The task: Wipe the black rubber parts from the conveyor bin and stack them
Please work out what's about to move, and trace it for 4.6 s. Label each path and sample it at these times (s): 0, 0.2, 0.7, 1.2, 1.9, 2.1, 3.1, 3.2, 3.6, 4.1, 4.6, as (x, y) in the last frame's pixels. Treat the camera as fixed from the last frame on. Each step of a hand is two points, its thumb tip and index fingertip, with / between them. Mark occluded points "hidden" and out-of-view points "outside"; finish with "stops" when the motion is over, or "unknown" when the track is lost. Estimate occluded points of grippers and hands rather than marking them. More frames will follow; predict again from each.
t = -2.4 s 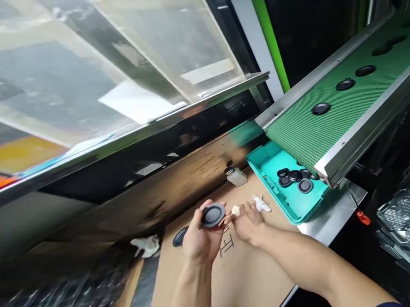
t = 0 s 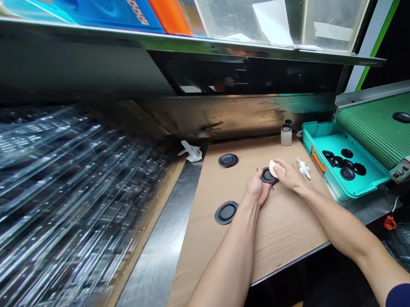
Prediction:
black rubber disc: (268, 176) (267, 176) (267, 177) (264, 178) (257, 173) (258, 173) (266, 173) (263, 172) (265, 180) (270, 184) (271, 184)
small white cloth: (304, 168) (304, 168) (304, 168) (304, 168) (304, 168) (301, 168) (279, 169) (284, 161) (279, 170) (276, 167) (277, 167)
left hand: (260, 168)/(269, 166) (259, 169)/(268, 166) (259, 169)/(268, 166) (259, 169)/(267, 165) (247, 170)/(254, 164) (250, 171)/(254, 163) (259, 166)/(267, 164) (255, 164)/(267, 165) (256, 169)/(273, 172) (264, 168)/(275, 174) (265, 167)/(276, 178)
right hand: (272, 172)/(269, 164) (270, 171)/(269, 162) (269, 172)/(272, 162) (267, 173)/(271, 161) (281, 164)/(283, 163) (295, 162)/(296, 161) (278, 166)/(276, 167) (281, 162)/(278, 162) (273, 173)/(270, 176) (272, 174)/(272, 177) (273, 176)/(273, 179)

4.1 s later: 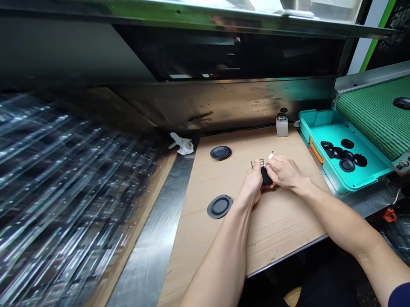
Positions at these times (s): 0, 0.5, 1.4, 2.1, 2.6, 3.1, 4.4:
black rubber disc: (266, 176) (267, 176) (267, 172) (357, 230) (356, 231) (277, 180) (256, 179)
small white cloth: (271, 159) (273, 158) (292, 153) (298, 152) (297, 153) (296, 150) (304, 163)
left hand: (259, 159)/(271, 166) (260, 158)/(272, 170) (258, 153)/(268, 165) (355, 237)/(353, 226) (361, 241)/(353, 227) (269, 166)/(283, 171) (253, 161)/(251, 175)
right hand: (267, 166)/(267, 169) (269, 167)/(269, 171) (278, 149)/(276, 152) (286, 148)/(284, 149) (286, 149)/(284, 150) (289, 147)/(285, 149) (277, 164)/(276, 159)

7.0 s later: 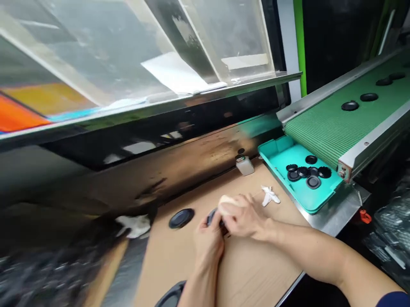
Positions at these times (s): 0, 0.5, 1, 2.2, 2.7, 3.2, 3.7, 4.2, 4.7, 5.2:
black rubber disc: (214, 218) (226, 214) (223, 215) (199, 226) (216, 225) (230, 226) (230, 228) (231, 227) (233, 228) (233, 224)
cream half-round sponge: (227, 205) (223, 223) (221, 224) (237, 213) (246, 213) stops
small white cloth: (270, 196) (270, 196) (270, 196) (270, 196) (239, 209) (237, 222) (234, 221) (237, 227) (238, 224) (237, 221)
left hand: (222, 210)/(220, 212) (219, 211)/(233, 203) (218, 211)/(229, 201) (191, 217)/(202, 210) (213, 216)/(232, 209) (221, 211)/(237, 214) (225, 209)/(241, 221) (226, 209)/(240, 222) stops
right hand: (226, 217)/(224, 210) (222, 228)/(222, 220) (224, 225)/(221, 217) (238, 202)/(240, 199) (236, 200)/(237, 200) (234, 213)/(235, 214) (237, 214)/(239, 216) stops

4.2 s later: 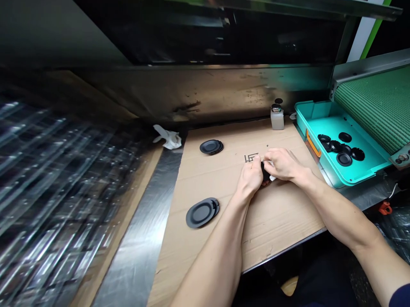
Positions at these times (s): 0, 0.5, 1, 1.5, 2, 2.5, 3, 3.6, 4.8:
black rubber disc: (265, 171) (266, 173) (266, 170) (248, 166) (243, 157) (251, 158) (246, 158) (248, 161) (239, 153)
cream half-round sponge: (275, 166) (275, 166) (275, 166) (275, 166) (271, 148) (257, 156) (272, 149) (252, 166) (271, 160)
small white cloth: (271, 173) (272, 171) (272, 168) (287, 151) (289, 156) (291, 160) (291, 160) (291, 160) (286, 165)
left hand: (260, 154)/(269, 172) (261, 156)/(270, 173) (262, 157)/(270, 172) (246, 160)/(261, 158) (232, 153)/(249, 149) (245, 154)/(258, 150) (237, 155)/(249, 147) (241, 155)/(252, 151) (228, 149)/(241, 142)
right hand: (268, 163)/(268, 167) (270, 164)/(270, 168) (270, 164)/(269, 168) (287, 151)/(286, 152) (265, 158)/(264, 149) (256, 163)/(255, 155) (270, 154)/(271, 151) (260, 168)/(253, 166) (289, 151)/(291, 150)

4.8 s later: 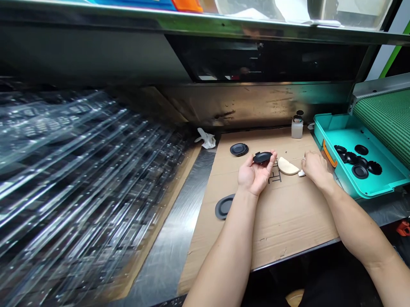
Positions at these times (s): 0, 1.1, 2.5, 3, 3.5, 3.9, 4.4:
stack of black rubber discs: (239, 149) (239, 149) hidden hidden (300, 271) (299, 273) (294, 269)
cream half-round sponge: (288, 166) (286, 155) (288, 169) stops
orange-handled screwdriver: (404, 229) (404, 229) (404, 229) (390, 227) outside outside outside
right hand: (305, 159)/(306, 158) (284, 165)/(283, 161) unknown

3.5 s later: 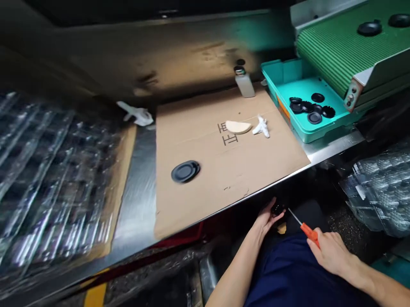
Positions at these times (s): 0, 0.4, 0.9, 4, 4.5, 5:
stack of black rubber discs: (277, 208) (273, 209) (269, 207) hidden hidden hidden
orange-handled screwdriver: (309, 231) (305, 225) (297, 227) hidden hidden hidden
left hand: (274, 197)/(276, 198) (282, 211)/(277, 200) (261, 191)/(269, 197) outside outside outside
right hand: (312, 238)/(314, 239) (304, 232)/(306, 231) (297, 229)/(300, 229) unknown

